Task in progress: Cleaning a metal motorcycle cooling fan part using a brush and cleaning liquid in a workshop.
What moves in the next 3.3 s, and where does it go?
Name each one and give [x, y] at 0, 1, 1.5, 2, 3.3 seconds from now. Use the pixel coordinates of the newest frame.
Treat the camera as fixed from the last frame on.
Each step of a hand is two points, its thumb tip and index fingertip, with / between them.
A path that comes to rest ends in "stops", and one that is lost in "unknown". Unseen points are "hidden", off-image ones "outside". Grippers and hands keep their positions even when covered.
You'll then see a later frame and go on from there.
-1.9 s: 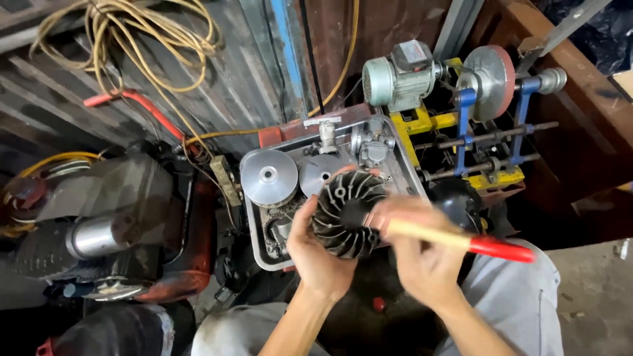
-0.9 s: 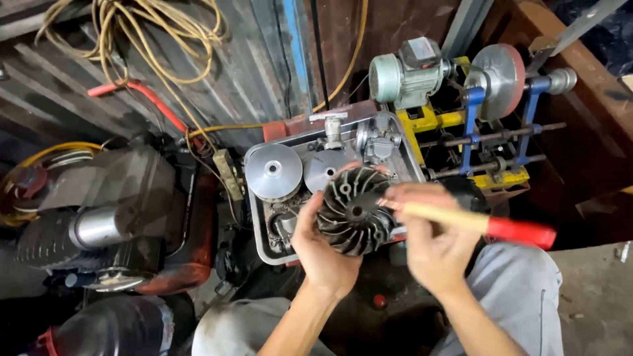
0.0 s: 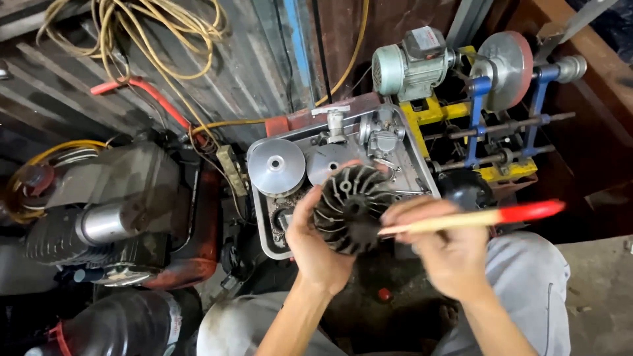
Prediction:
wooden brush with red-tipped handle: [455, 222] [447, 243] [466, 234] [467, 234] [444, 218]
left hand: [318, 187]/[359, 166] [323, 191]/[346, 177] [308, 185]/[347, 158] [317, 191]/[356, 161] [309, 186]/[363, 169]
right hand: [401, 233]/[398, 232] [394, 236]/[387, 250] [418, 210]/[422, 209] [410, 215]/[413, 215] [396, 224]/[394, 215]

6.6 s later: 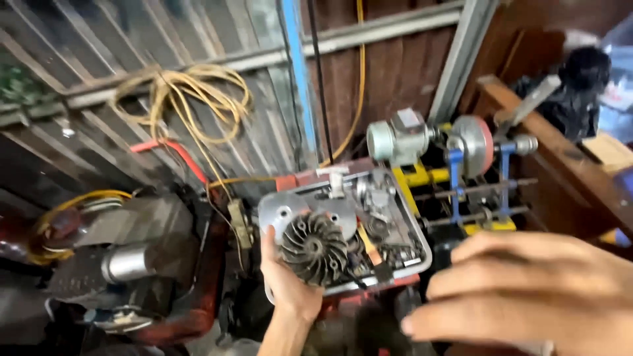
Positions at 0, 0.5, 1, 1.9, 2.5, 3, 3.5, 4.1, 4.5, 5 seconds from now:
finned metal cooling fan: [313, 248] [325, 256] [347, 310] [359, 331] [351, 298] [348, 281] [340, 275] [352, 272] [351, 279] [345, 283]
wooden brush with red-tipped handle: [369, 246] [365, 243] [364, 242] [409, 266] [407, 301] [402, 271] [379, 290] [401, 252] [406, 275] [385, 305]
left hand: [271, 225]/[306, 209] [284, 233]/[323, 218] [301, 290]/[334, 269] [315, 299]/[352, 286] [314, 263]/[349, 259] [311, 248]/[347, 245] [296, 247]/[337, 240] [303, 256]/[340, 249] [304, 250]/[346, 244] [297, 255]/[341, 245]
right hand: [479, 339]/[434, 350] [373, 253]/[370, 249] [361, 255]/[368, 244] [381, 287]/[388, 270] [375, 296]/[382, 305] [371, 267]/[378, 272] [356, 285]/[360, 289] [371, 259]/[374, 266] [375, 267]/[378, 274] [364, 292]/[366, 305]

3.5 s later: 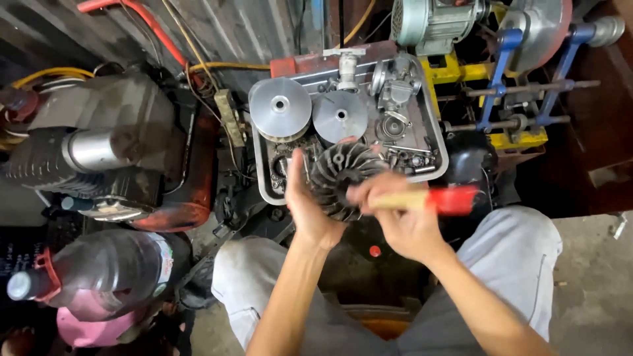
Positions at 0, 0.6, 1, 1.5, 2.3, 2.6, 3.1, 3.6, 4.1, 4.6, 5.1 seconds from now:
finned metal cooling fan: [349, 180] [362, 178] [362, 185] [354, 189] [351, 187] [326, 184] [309, 187] [321, 178] [331, 175] [351, 183] [353, 191]
wooden brush with red-tipped handle: [408, 200] [454, 151] [459, 182] [424, 220] [435, 191] [462, 110] [381, 131] [370, 127] stops
red-capped plastic bottle of green liquid: [375, 247] [375, 247] [375, 247] [375, 247] [375, 247] [375, 247] [375, 247] [375, 247] [373, 253] [436, 212] [446, 121]
left hand: [296, 143]/[349, 138] [305, 155]/[350, 150] [307, 147]/[360, 143] [297, 152]/[353, 145] [291, 160]/[344, 142] [263, 175]/[313, 143] [251, 188]/[278, 161] [299, 165]/[311, 159] [306, 166]/[323, 155] [317, 173]/[333, 162] [318, 177]/[339, 163]
right hand: [368, 192]/[374, 197] [392, 163]/[396, 171] [395, 173]/[398, 181] [379, 200]/[379, 215] [389, 192]/[391, 200] [421, 139]/[439, 113] [379, 152]/[382, 132] [376, 221]/[383, 239] [370, 237]/[364, 252] [459, 200]/[424, 185] [419, 135]/[425, 124]

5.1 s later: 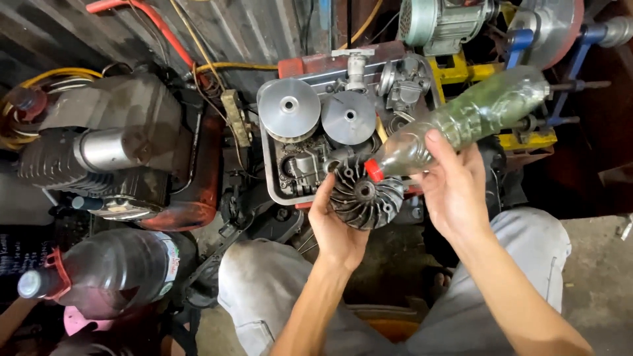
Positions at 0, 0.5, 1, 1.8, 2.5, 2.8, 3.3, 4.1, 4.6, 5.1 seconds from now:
finned metal cooling fan: [365, 192] [373, 192] [372, 195] [380, 193] [377, 195] [363, 189] [340, 182] [352, 186] [353, 186] [364, 176]
wooden brush with red-tipped handle: [382, 131] [382, 131] [382, 131] [382, 131] [382, 131] [382, 131] [382, 131] [382, 131] [382, 131] [400, 141]
red-capped plastic bottle of green liquid: [460, 123] [464, 109] [473, 105] [476, 110] [468, 124] [490, 140] [429, 252] [372, 260] [378, 259] [378, 259]
left hand: [330, 177]/[351, 163] [338, 179]/[356, 167] [337, 180]/[355, 168] [339, 171]/[365, 165] [338, 176]/[360, 164] [323, 179]/[342, 162] [300, 179]/[316, 157] [309, 176]/[326, 157] [311, 177]/[330, 158] [306, 165]/[341, 141]
right hand: [433, 136]/[438, 125] [430, 132]/[449, 109] [431, 136]/[458, 115] [428, 144]/[450, 116] [428, 164]/[447, 130] [474, 159]/[469, 141] [425, 272]/[427, 272] [365, 252]/[368, 252] [376, 245]/[383, 254] [395, 159]/[394, 150]

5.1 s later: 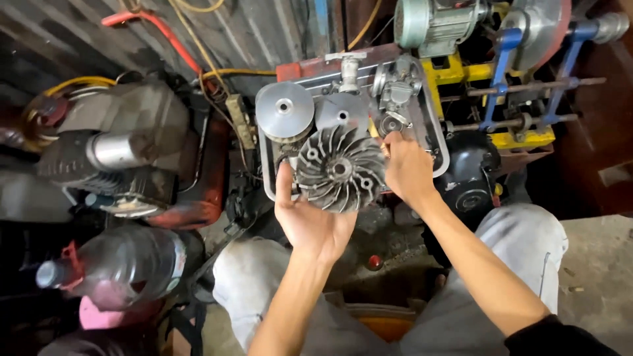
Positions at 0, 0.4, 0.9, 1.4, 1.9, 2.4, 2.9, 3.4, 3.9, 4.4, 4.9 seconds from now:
finned metal cooling fan: [340, 169] [335, 159] [344, 160] [334, 171] [341, 175] [349, 178] [350, 185] [353, 181] [355, 181] [356, 186] [352, 183]
wooden brush with red-tipped handle: [376, 136] [415, 140] [419, 88] [309, 97] [310, 101] [374, 91] [338, 113] [353, 118] [333, 84] [299, 95] [348, 104]
left hand: [286, 159]/[319, 136] [274, 142]/[312, 116] [289, 152]/[331, 116] [294, 161]/[328, 135] [298, 161]/[331, 135] [309, 160]/[342, 138] [312, 173]/[341, 154] [315, 169]/[349, 143] [315, 175]/[343, 151] [315, 172]/[347, 153] [312, 170]/[344, 149]
right hand: [385, 157]/[385, 148] [420, 149]/[417, 142] [423, 157]/[434, 134] [362, 172]/[357, 164] [354, 185]/[356, 183] [375, 176]/[379, 172] [361, 199]/[359, 193] [382, 192]/[375, 183] [390, 183]/[390, 175] [389, 203]/[373, 220] [397, 211]/[383, 214]

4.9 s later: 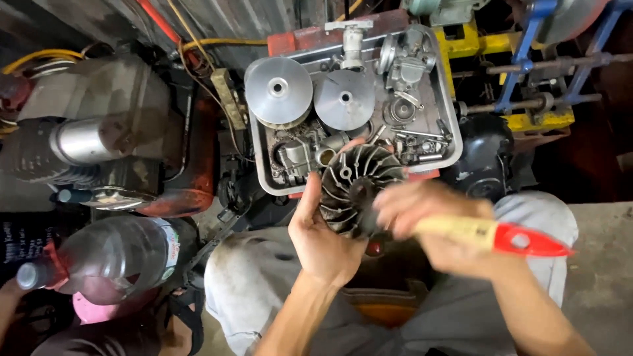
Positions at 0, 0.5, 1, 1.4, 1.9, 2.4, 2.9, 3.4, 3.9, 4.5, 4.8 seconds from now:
finned metal cooling fan: [362, 190] [371, 192] [365, 193] [374, 199] [365, 193] [359, 197] [368, 201] [350, 196] [350, 201] stops
wooden brush with red-tipped handle: [465, 230] [508, 205] [475, 264] [498, 208] [486, 219] [447, 231] [477, 163] [437, 238] [434, 240] [421, 272] [459, 240]
left hand: [314, 175]/[352, 148] [320, 174]/[368, 145] [313, 180]/[351, 155] [323, 186]/[363, 151] [315, 184]/[350, 151] [309, 181]/[352, 147] [319, 180]/[360, 149] [297, 182]/[333, 156] [292, 176]/[355, 196] [286, 170]/[363, 153] [294, 171]/[365, 152]
right hand: [420, 231]/[401, 231] [439, 194]/[426, 205] [431, 258]/[405, 255] [423, 182]/[426, 191] [404, 193]/[403, 210] [381, 213]/[380, 222] [404, 176]/[408, 167] [363, 217]/[370, 218] [363, 223]/[359, 215] [368, 243]/[358, 255] [386, 216]/[385, 217]

